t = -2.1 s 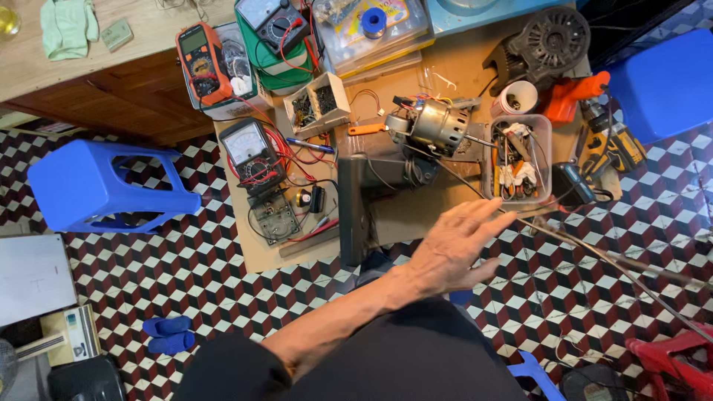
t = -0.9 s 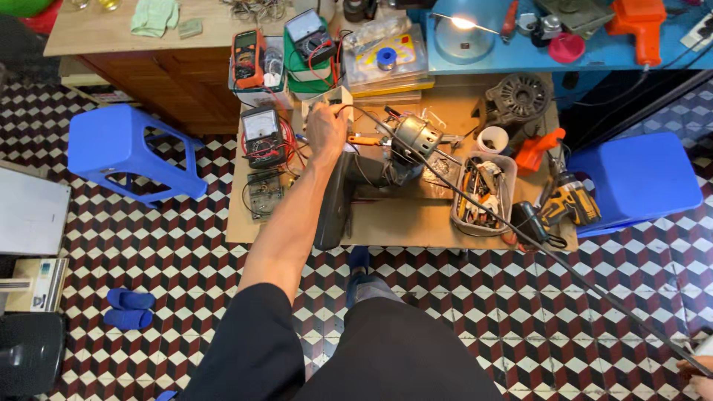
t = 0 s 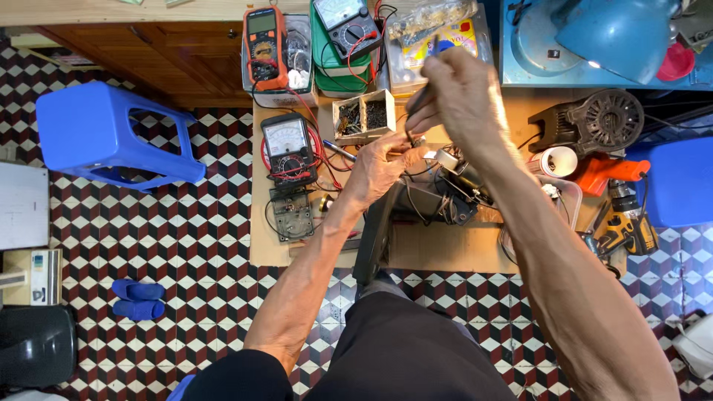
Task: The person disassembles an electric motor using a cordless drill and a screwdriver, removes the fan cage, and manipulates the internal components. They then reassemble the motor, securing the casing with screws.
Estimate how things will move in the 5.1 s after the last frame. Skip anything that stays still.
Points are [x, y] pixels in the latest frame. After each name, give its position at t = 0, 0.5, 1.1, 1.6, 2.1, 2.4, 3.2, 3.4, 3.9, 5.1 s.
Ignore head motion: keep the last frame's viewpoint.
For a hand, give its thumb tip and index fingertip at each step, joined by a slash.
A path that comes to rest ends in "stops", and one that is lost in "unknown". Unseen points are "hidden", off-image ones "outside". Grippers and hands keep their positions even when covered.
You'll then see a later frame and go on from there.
black power cord with plug: [414, 117] [408, 148] [412, 218] [440, 258] [504, 312] [672, 336] outside outside outside hidden
left hand: [422, 155]/[419, 136] [423, 175]/[426, 168] [427, 208]/[417, 207] [403, 195]/[402, 177] [493, 289]/[495, 267] [568, 308]/[572, 289] outside outside outside outside
right hand: [427, 61]/[420, 70] [460, 263]/[451, 272] [427, 252]/[422, 257] outside outside outside outside outside outside unknown

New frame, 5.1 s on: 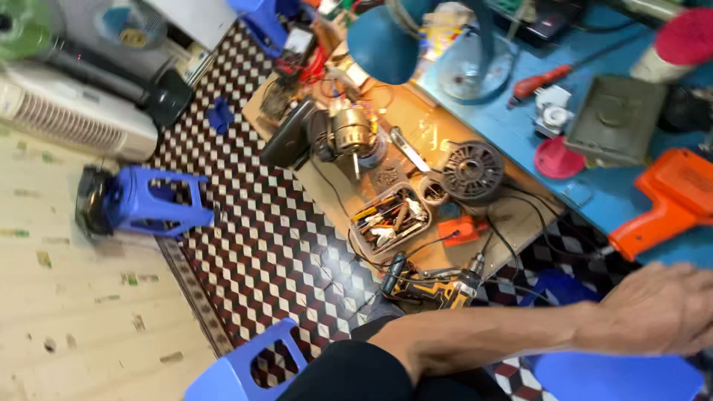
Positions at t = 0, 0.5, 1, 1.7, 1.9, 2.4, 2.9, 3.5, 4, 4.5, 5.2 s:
black power cord with plug: hidden [353, 252] [342, 257] [319, 211] [323, 210] [322, 231] stops
left hand: outside [477, 335]/[491, 318] [340, 283]/[353, 272] [288, 192]/[296, 186] [294, 164]/[301, 159] [319, 158]/[331, 128] [322, 173]/[341, 141] [320, 173]/[339, 142] [323, 171]/[341, 139] stops

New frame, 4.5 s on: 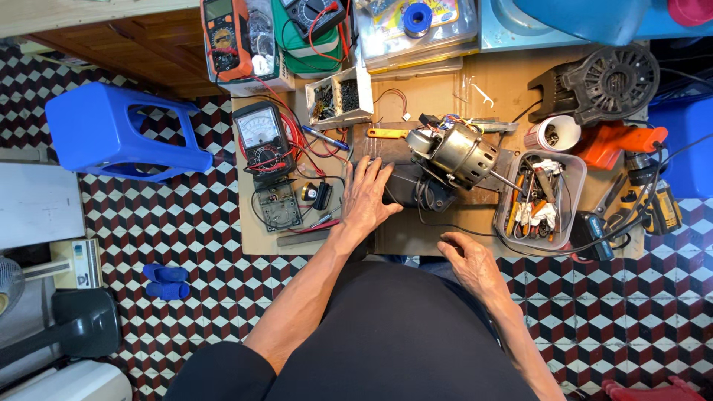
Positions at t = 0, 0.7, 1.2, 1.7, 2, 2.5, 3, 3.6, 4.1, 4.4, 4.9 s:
left hand: [399, 210]/[390, 164] [401, 208]/[391, 162] [405, 209]/[393, 163] [405, 210]/[394, 163] [404, 212]/[394, 163] [405, 208]/[395, 162] [407, 208]/[396, 162] [407, 209]/[396, 162] [406, 208]/[396, 162] [409, 208]/[397, 161] [415, 212]/[395, 163]
right hand: [443, 245]/[445, 235] [445, 247]/[448, 238] [470, 241]/[470, 235] [516, 190]/[527, 170] [511, 189]/[518, 177] [512, 183]/[515, 174] [515, 182]/[518, 178] [517, 181]/[515, 173] [517, 180]/[513, 175] [516, 180]/[514, 176] [529, 188]/[536, 176]

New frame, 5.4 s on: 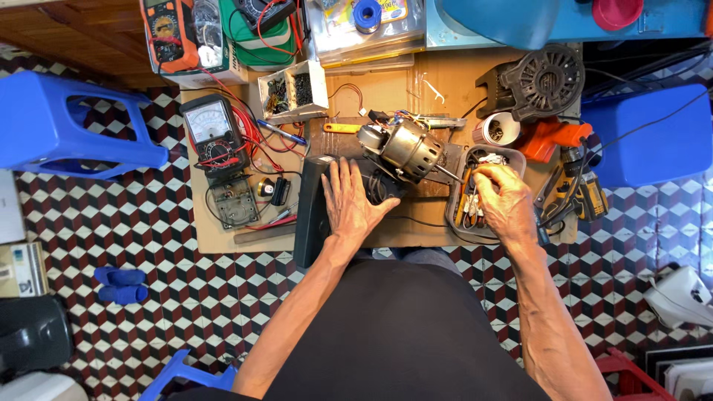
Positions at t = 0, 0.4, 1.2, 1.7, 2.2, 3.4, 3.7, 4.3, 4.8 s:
metal fan motor on dark stand: [411, 150] [409, 149] [407, 146] [405, 144] [407, 145] [404, 156] [389, 159] [436, 125] [436, 125]
black power cord with plug: [474, 235] [474, 235] [474, 235] [474, 235] [474, 235] [474, 235] [474, 235] [609, 108] hidden
left hand: [397, 203]/[350, 161] [390, 200]/[342, 158] [390, 198]/[343, 156] [392, 199]/[344, 156] [391, 198]/[343, 156] [387, 209]/[341, 169] [373, 210]/[327, 177] [515, 219]/[483, 186] [632, 177]/[613, 139]
right hand: [479, 177]/[478, 170] [466, 177]/[464, 170] [461, 172]/[462, 163] [463, 171]/[463, 162] [464, 174]/[464, 165] [592, 187]/[589, 175] outside outside outside

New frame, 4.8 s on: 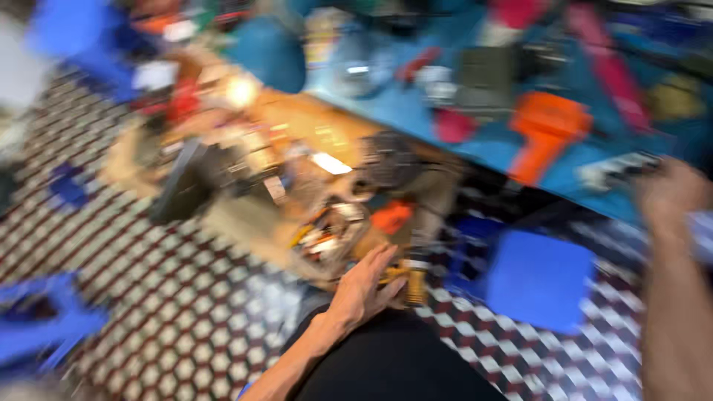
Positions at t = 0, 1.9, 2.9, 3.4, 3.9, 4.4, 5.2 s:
black power cord with plug: hidden [326, 204] [229, 248] stops
left hand: [406, 283]/[403, 245] [326, 258]/[323, 245] [254, 211]/[241, 165] [269, 212]/[267, 163] stops
right hand: [643, 162]/[649, 160] [411, 205]/[422, 185] [312, 219]/[314, 218] [306, 224]/[310, 221] stops

